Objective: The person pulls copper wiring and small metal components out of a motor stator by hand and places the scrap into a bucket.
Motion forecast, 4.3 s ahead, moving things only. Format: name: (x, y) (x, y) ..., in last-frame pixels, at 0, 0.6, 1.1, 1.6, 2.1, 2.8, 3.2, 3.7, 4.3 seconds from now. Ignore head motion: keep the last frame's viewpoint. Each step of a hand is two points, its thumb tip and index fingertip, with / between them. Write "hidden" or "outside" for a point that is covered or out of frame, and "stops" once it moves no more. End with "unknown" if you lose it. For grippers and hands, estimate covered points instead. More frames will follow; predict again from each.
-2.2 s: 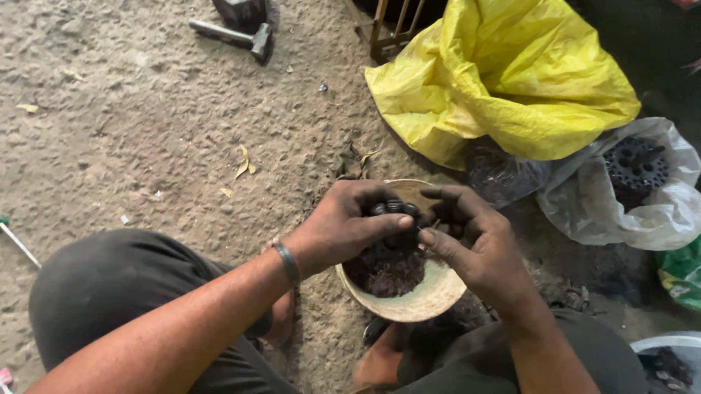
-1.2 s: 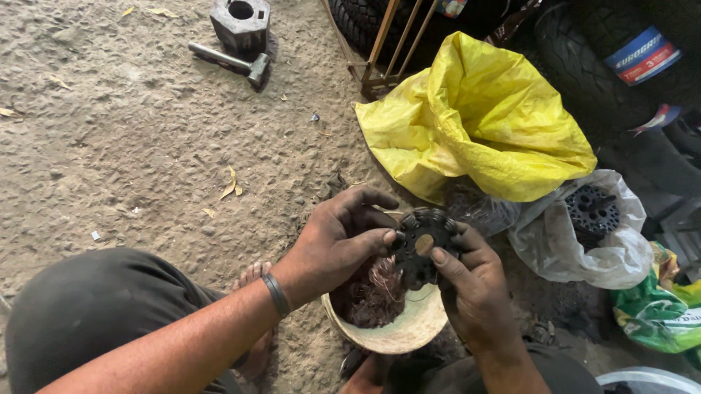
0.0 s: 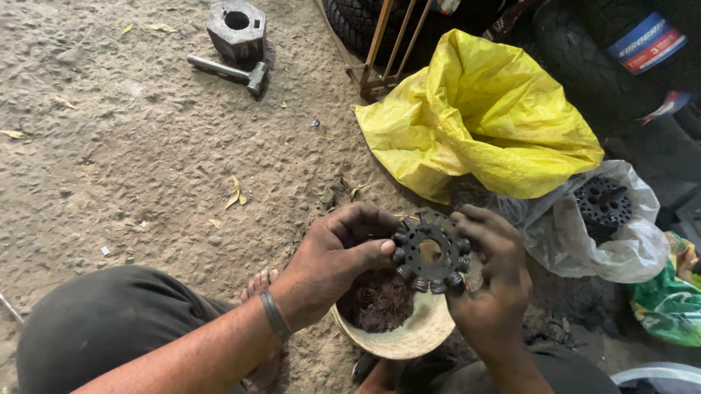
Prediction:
black toothed motor stator: (430, 252) (420, 257) (413, 261) (406, 258) (404, 256) (432, 273) (428, 285) (420, 295) (434, 272)
left hand: (390, 246)/(395, 227) (383, 246)/(390, 227) (384, 251)/(387, 243) (381, 245)/(382, 238) (371, 251)/(379, 240) (396, 274)/(407, 262) (403, 296)/(411, 285) (396, 296)/(399, 289) (377, 263)/(369, 257)
right hand: (434, 260)/(466, 230) (415, 298)/(441, 223) (415, 297)/(435, 232) (406, 296)/(422, 237) (404, 293)/(425, 233) (446, 267)/(447, 228) (444, 279)/(439, 243) (425, 286)/(420, 252) (438, 255)/(447, 236)

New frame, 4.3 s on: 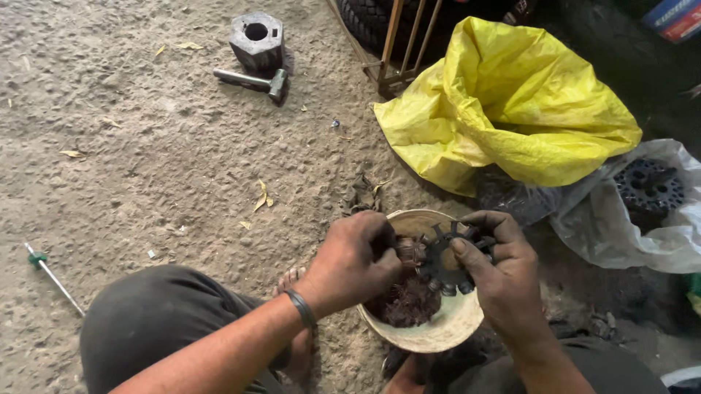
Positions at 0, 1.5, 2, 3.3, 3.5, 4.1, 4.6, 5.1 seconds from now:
black toothed motor stator: (451, 259) (460, 257) (449, 268) (448, 271) (448, 274) (460, 256) (475, 255) (460, 262)
left hand: (393, 253)/(385, 248) (370, 215)/(366, 209) (396, 250)/(397, 244) (399, 261)/(409, 250) (408, 240)/(404, 232) (403, 248)/(401, 244) (389, 248)/(391, 246) (407, 273)/(421, 265)
right hand: (455, 242)/(463, 223) (464, 243)/(473, 221) (445, 258)/(454, 233) (447, 263)/(457, 238) (436, 269)/(444, 245) (461, 248)/(472, 227) (482, 245)/(485, 222) (457, 254)/(459, 231)

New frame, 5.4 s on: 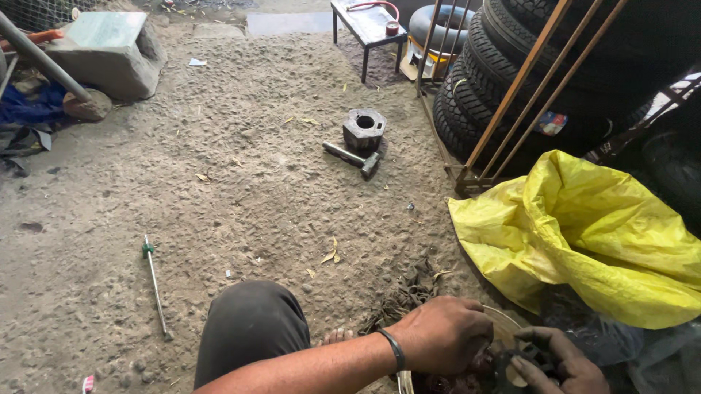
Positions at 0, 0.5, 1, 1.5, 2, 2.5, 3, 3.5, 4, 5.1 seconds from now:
black toothed motor stator: (519, 372) (532, 368) (526, 376) (525, 360) (536, 357) (519, 367) (519, 373) (520, 372) (518, 371) (533, 370)
thin copper wire strand: hidden (487, 350) (482, 352) (485, 347) (478, 341) (477, 350) (473, 344) (469, 338) hidden hidden
left hand: (477, 345)/(478, 341) (469, 329)/(474, 321) (464, 349)/(487, 336) (470, 348)/(477, 342) (450, 337)/(452, 332) (470, 345)/(479, 338) (461, 328)/(463, 321) (439, 318)/(444, 313) (471, 341)/(477, 335) (463, 322)/(480, 309)
right hand: (515, 360)/(521, 337) (536, 359)/(549, 337) (526, 368)/(532, 341) (525, 348)/(534, 331) (536, 346)/(547, 327) (516, 358)/(521, 336) (517, 364)/(519, 342) (525, 362)/(530, 339) (516, 364)/(521, 338) (527, 357)/(531, 337)

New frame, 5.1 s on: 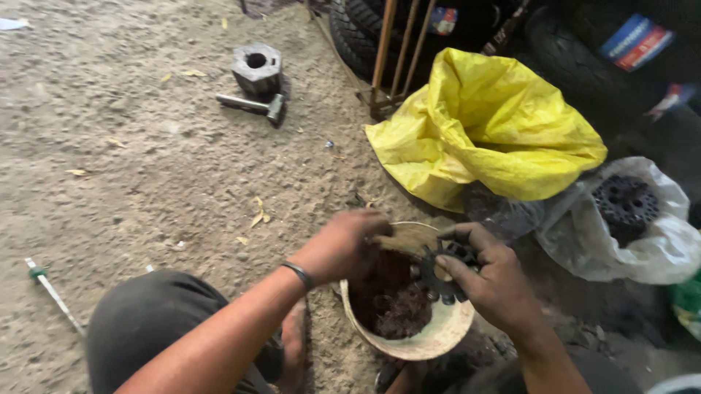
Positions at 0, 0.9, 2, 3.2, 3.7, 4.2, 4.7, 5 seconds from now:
left hand: (378, 247)/(391, 230) (393, 253)/(397, 247) (391, 253)/(395, 244) (386, 262)/(401, 243) (391, 251)/(394, 241) (382, 232)/(376, 223) (400, 254)/(402, 247) (383, 249)/(383, 244)

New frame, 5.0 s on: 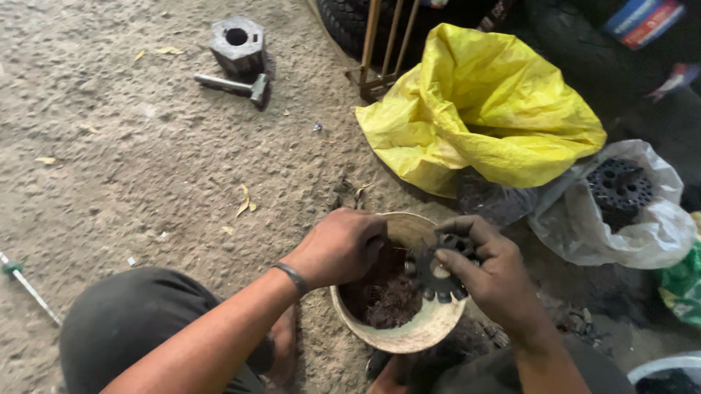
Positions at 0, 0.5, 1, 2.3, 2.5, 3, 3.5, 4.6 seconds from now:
black toothed motor stator: (440, 267) (441, 262) (441, 270) (451, 259) (453, 246) (455, 252) (450, 262) (455, 245)
thin copper wire strand: (392, 255) (386, 241) hidden hidden hidden hidden hidden hidden
left hand: (381, 243)/(381, 237) (354, 240)/(354, 240) (397, 243)/(404, 238) (406, 250)/(408, 248) (392, 251)/(412, 242) (408, 225)/(410, 218) (408, 246)/(414, 240) (367, 216)/(375, 213)
right hand: (437, 255)/(436, 234) (439, 249)/(440, 228) (436, 259)/(436, 237) (456, 243)/(461, 219) (460, 238)/(467, 217) (461, 242)/(464, 218) (451, 252)/(454, 231) (458, 236)/(464, 215)

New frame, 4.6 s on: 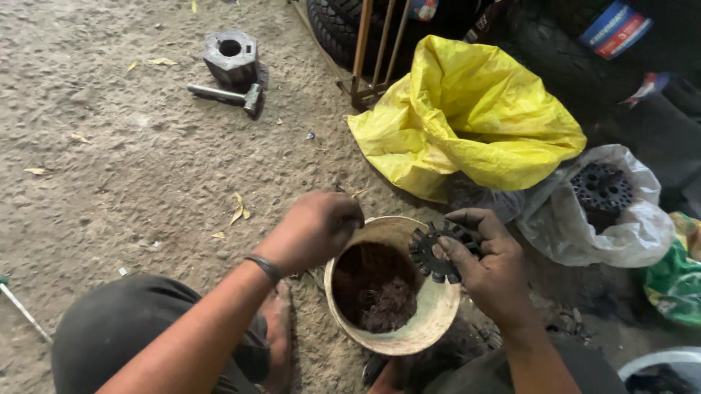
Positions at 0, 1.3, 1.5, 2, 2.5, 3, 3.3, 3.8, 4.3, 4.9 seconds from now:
black toothed motor stator: (441, 251) (438, 256) (439, 254) (460, 240) (441, 248) (444, 245) (445, 245) (443, 253) stops
thin copper wire strand: hidden (411, 257) (399, 254) (417, 256) (406, 258) (395, 226) hidden hidden hidden (401, 236)
left hand: (355, 223)/(362, 220) (400, 268)/(409, 249) (382, 248)/(398, 236) (349, 220)/(341, 222) (382, 252)/(403, 236) (363, 221)/(374, 225) (364, 250)/(374, 239) (372, 232)/(378, 232) (348, 229)/(358, 227) (378, 229)/(383, 231)
right hand: (444, 242)/(449, 221) (440, 244)/(445, 223) (442, 244)/(447, 224) (468, 231)/(473, 210) (445, 237)/(451, 217) (447, 233)/(451, 215) (451, 232)/(455, 212) (448, 239)/(452, 219) stops

